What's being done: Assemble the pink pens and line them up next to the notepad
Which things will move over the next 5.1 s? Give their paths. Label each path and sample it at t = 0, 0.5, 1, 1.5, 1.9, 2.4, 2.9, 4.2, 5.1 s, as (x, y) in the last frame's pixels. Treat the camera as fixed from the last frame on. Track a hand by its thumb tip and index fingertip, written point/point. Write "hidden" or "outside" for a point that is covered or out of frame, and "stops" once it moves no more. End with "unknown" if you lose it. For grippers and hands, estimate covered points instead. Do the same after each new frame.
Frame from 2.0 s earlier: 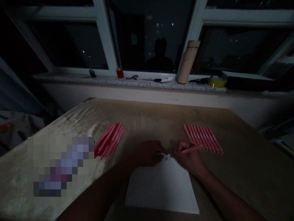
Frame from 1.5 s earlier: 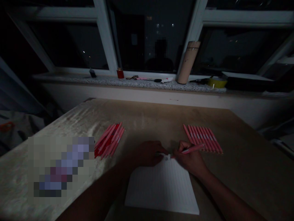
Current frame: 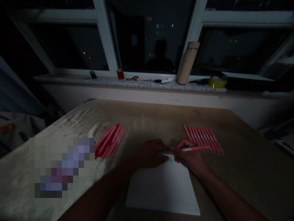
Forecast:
pink pen: (189, 149) (175, 140) (173, 138) (171, 139) (181, 137) (182, 140) (182, 140) (183, 137) (187, 135)
left hand: (167, 159)/(169, 153) (161, 143)/(160, 145) (157, 139)/(157, 140) (155, 137)/(155, 131) (156, 139)/(156, 131) (156, 141)/(156, 132) (156, 141)/(156, 132) (156, 141)/(157, 133) (156, 142)/(157, 135)
right hand: (172, 149)/(179, 152) (196, 131)/(182, 137) (189, 134)/(181, 138) (178, 146)/(179, 147) (183, 140)/(187, 145) (194, 137)/(195, 141) (191, 139)/(193, 145) (182, 140)/(186, 144) (187, 139)/(191, 143)

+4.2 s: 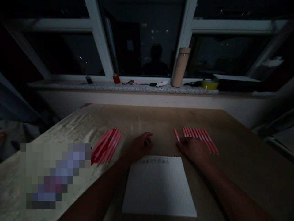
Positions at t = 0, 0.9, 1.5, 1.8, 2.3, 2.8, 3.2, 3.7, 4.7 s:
left hand: (152, 144)/(153, 136) (152, 145)/(153, 138) (153, 148)/(154, 143) (157, 160)/(154, 157) (154, 155)/(151, 156) (154, 151)/(148, 154) (135, 139)/(134, 141) (113, 137)/(110, 137) (142, 135)/(143, 132)
right hand: (178, 142)/(182, 146) (182, 140)/(187, 145) (175, 144)/(178, 150) (167, 158)/(169, 159) (167, 152)/(173, 161) (168, 152)/(173, 159) stops

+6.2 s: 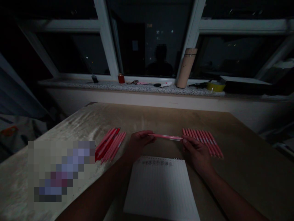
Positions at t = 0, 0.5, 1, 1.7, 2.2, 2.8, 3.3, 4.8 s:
left hand: (153, 137)/(153, 133) (153, 137)/(153, 133) (153, 137)/(153, 134) (154, 137)/(154, 134) (156, 138)/(155, 138) (158, 141)/(157, 139) stops

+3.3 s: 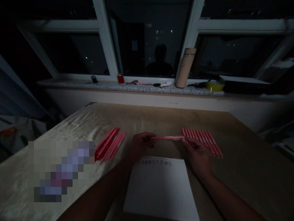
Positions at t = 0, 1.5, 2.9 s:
left hand: (156, 140)/(156, 138) (158, 141)/(156, 139) (152, 135)/(148, 148)
right hand: (183, 140)/(184, 138) (185, 139)/(186, 139) (179, 144)/(177, 141)

